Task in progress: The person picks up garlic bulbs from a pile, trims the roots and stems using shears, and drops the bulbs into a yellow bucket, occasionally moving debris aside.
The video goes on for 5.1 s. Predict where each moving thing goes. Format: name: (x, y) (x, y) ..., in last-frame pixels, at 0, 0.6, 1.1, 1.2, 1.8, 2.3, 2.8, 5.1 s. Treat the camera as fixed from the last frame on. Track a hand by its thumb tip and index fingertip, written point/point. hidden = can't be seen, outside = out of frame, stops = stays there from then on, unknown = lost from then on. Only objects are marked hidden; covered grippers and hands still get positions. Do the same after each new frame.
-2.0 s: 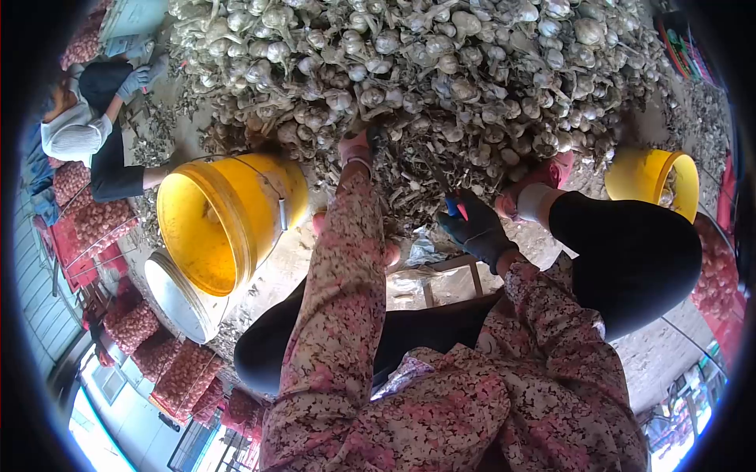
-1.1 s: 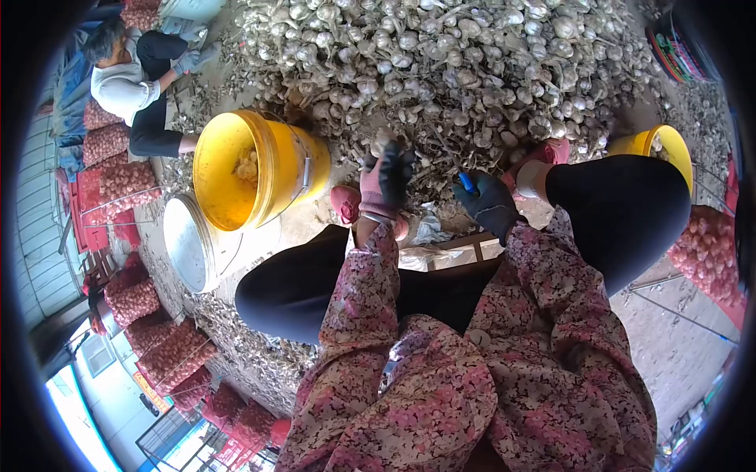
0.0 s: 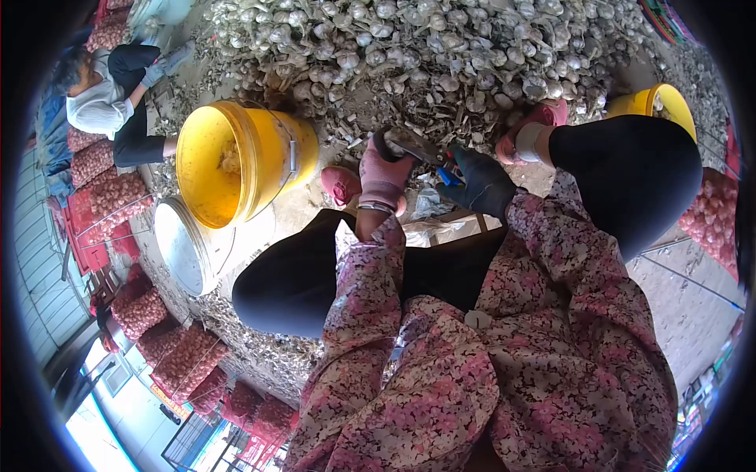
shears with red and blue handles: (437, 162) (453, 157) (454, 134) (457, 134) (452, 122) (454, 146) (438, 150) (467, 137)
garlic bulb: (396, 142) (407, 145) (219, 148) hidden hidden hidden hidden hidden
garlic bulb: hidden hidden hidden hidden (417, 107) (415, 115) (403, 143) hidden
left hand: (415, 153)/(393, 129) (419, 156)/(405, 138) (350, 113)/(339, 104) (379, 97)/(365, 91) (428, 108)/(413, 98) (407, 115)/(423, 116) (378, 130)/(413, 127) (380, 97)/(380, 91)
right hand: (444, 186)/(452, 155) (467, 171)/(470, 161) (445, 149)/(454, 161) (445, 147)/(457, 157) (449, 139)/(457, 132) (455, 165)/(463, 155) (443, 170)/(451, 141) (456, 142)/(454, 154)

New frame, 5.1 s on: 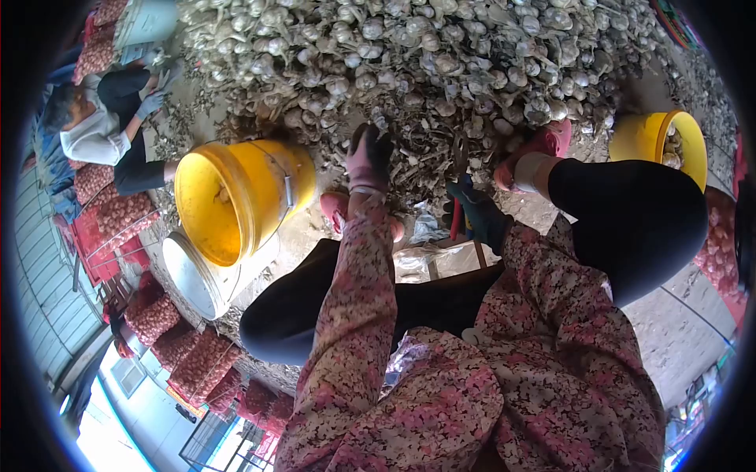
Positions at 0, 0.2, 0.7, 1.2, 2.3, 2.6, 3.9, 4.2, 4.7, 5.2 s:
shears with red and blue handles: (461, 177) (470, 168) (452, 164) (436, 201) (435, 200) (434, 210) (454, 175) (478, 151) (449, 162) (439, 204)
garlic bulb: hidden (399, 103) (416, 142) (399, 177) (390, 178) (390, 189) (216, 191) hidden hidden hidden
garlic bulb: hidden hidden hidden hidden hidden hidden hidden hidden (393, 134) (399, 190)
left hand: (370, 133)/(370, 124) (413, 101)/(400, 105) (422, 151)/(408, 127) (411, 191)/(405, 177) (405, 187)/(391, 178) (401, 200)/(379, 186) (362, 147)/(355, 139) (419, 120)/(410, 92) (408, 146)/(401, 128) (414, 196)/(393, 176)
right hand: (449, 185)/(448, 193) (455, 176)/(455, 186) (445, 186)/(456, 180) (437, 232)/(447, 207) (451, 224)/(457, 176) (444, 234)/(451, 197) (447, 180)/(442, 189) (460, 159)/(457, 169) (452, 183)/(466, 153) (452, 221)/(456, 196)

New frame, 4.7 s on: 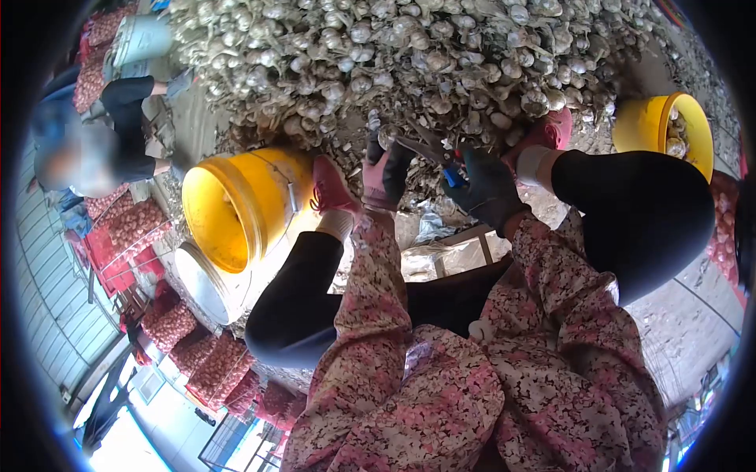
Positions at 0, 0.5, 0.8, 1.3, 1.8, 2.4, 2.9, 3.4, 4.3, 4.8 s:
shears with red and blue handles: (443, 162) (437, 204) (450, 184) (455, 154) (448, 142) (430, 197) (439, 204) (438, 204) (443, 161) (437, 153)
garlic bulb: (387, 137) (396, 192) (359, 190) hidden hidden hidden hidden hidden hidden hidden
garlic bulb: hidden hidden hidden hidden (380, 83) (378, 187) (387, 197) (357, 193) (225, 231) hidden
left hand: (403, 147)/(396, 130) (411, 197)/(389, 179) (381, 194)/(374, 175) (387, 106)/(365, 93) (389, 90)/(376, 80) (405, 195)/(381, 168) (405, 203)/(393, 186) (347, 205)/(349, 197) (324, 151)/(324, 138) (352, 89)/(363, 88)
right hand: (447, 183)/(460, 152) (451, 220)/(453, 195) (450, 203)/(465, 197) (440, 173)/(448, 184) (449, 168)/(460, 139) (450, 222)/(452, 180) (454, 219)/(455, 199) (436, 234)/(441, 211) (432, 180)/(436, 189) (431, 174)/(442, 156)

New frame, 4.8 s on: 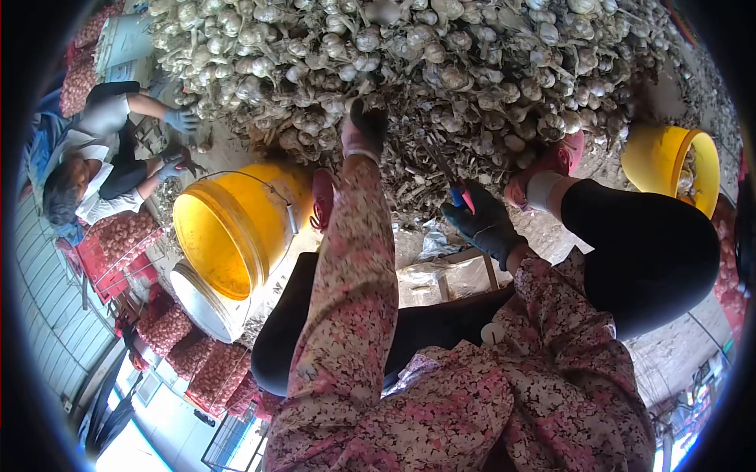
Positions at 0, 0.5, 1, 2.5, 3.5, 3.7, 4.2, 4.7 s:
shears with red and blue handles: (452, 184) (445, 230) (445, 241) (449, 201) (445, 216) (441, 226) (450, 219) (453, 197)
garlic bulb: (372, 104) (408, 197) (394, 208) (224, 236) hidden hidden hidden hidden
garlic bulb: hidden hidden hidden hidden (402, 195) (402, 207) (414, 208) (200, 253)
left hand: (354, 100)/(367, 99) (381, 200)/(417, 198) (407, 223)/(385, 199) (337, 169)/(326, 159) (412, 206)/(399, 182) (417, 220)/(401, 198) (427, 217)/(414, 202) (329, 190)/(324, 191)
right hand: (446, 209)/(456, 186) (441, 255)/(443, 231) (457, 261)/(466, 227) (441, 226)/(452, 217) (460, 239)/(467, 201) (453, 252)/(461, 212) (463, 236)/(467, 222) (443, 218)/(449, 223)

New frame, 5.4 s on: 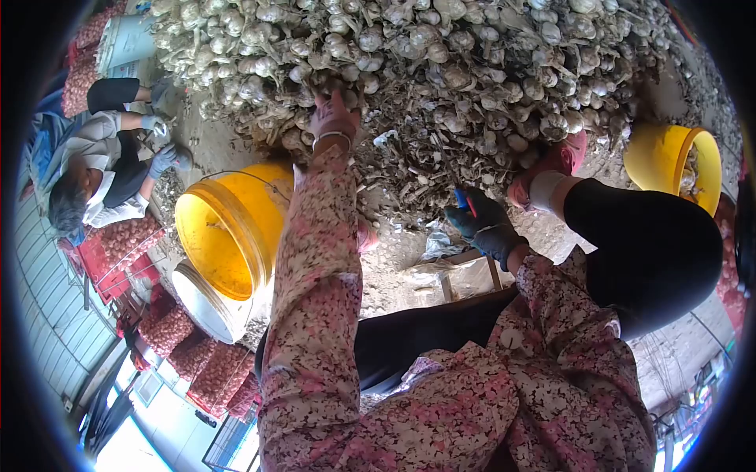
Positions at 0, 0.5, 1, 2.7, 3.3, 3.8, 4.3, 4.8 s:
shears with red and blue handles: (457, 189) (444, 214) (452, 234) (465, 207) (461, 180) (441, 205) (441, 241) (447, 227)
garlic bulb: (339, 94) (393, 208) (413, 236) (229, 286) hidden hidden hidden hidden
garlic bulb: hidden hidden hidden hidden (354, 100) (386, 177) (415, 226) (383, 212)
left hand: (349, 101)/(332, 92) (411, 211)/(390, 179) (431, 232)/(397, 206) (276, 249)/(274, 218) (375, 118)/(345, 100) (366, 178)/(389, 168) (395, 238)/(417, 223) (374, 228)/(378, 224)
right hand: (449, 212)/(458, 192) (459, 236)/(469, 198) (459, 253)/(466, 227) (453, 224)/(451, 230) (449, 198)/(452, 205) (443, 232)/(458, 199) (442, 267)/(451, 235) (442, 257)/(453, 235)

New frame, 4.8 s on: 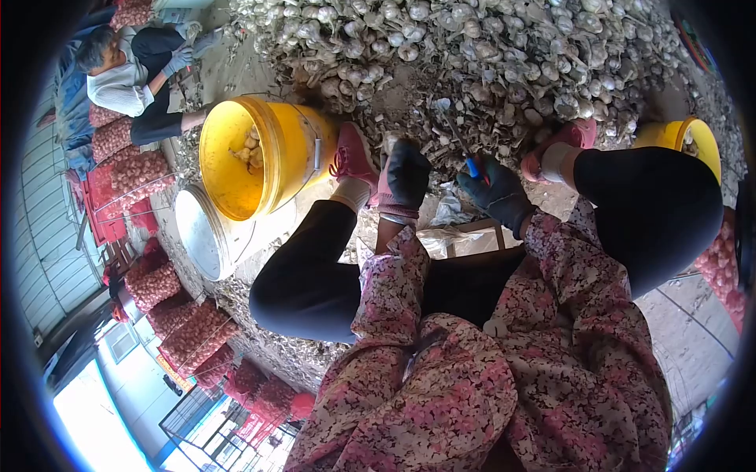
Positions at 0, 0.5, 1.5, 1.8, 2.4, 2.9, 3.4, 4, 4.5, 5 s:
shears with red and blue handles: (467, 157) (451, 174) (469, 141) (471, 137) (460, 138) (470, 174) (475, 165) (462, 172) (428, 153) (454, 144)
garlic bulb: (408, 145) (411, 152) (235, 151) hidden hidden hidden hidden hidden hidden hidden
garlic bulb: hidden hidden hidden (354, 81) (411, 121) (433, 150) (410, 139) (427, 148) (384, 128) (237, 157)
left hand: (400, 145)/(403, 145) (431, 166)/(404, 143) (358, 126)/(352, 111) (368, 74)/(346, 81) (427, 124)/(413, 108) (454, 166)/(426, 137) (397, 142)/(412, 131) (409, 146)/(444, 144) (389, 129)/(400, 117) (312, 104)/(301, 90)
right hand: (460, 183)/(471, 169) (466, 202)/(473, 158) (456, 160)/(464, 168) (458, 154)/(468, 151) (471, 161)/(483, 128) (475, 197)/(481, 174) (473, 187)/(481, 175) (458, 200)/(468, 183) (426, 178)/(432, 188) (444, 158)/(448, 172)

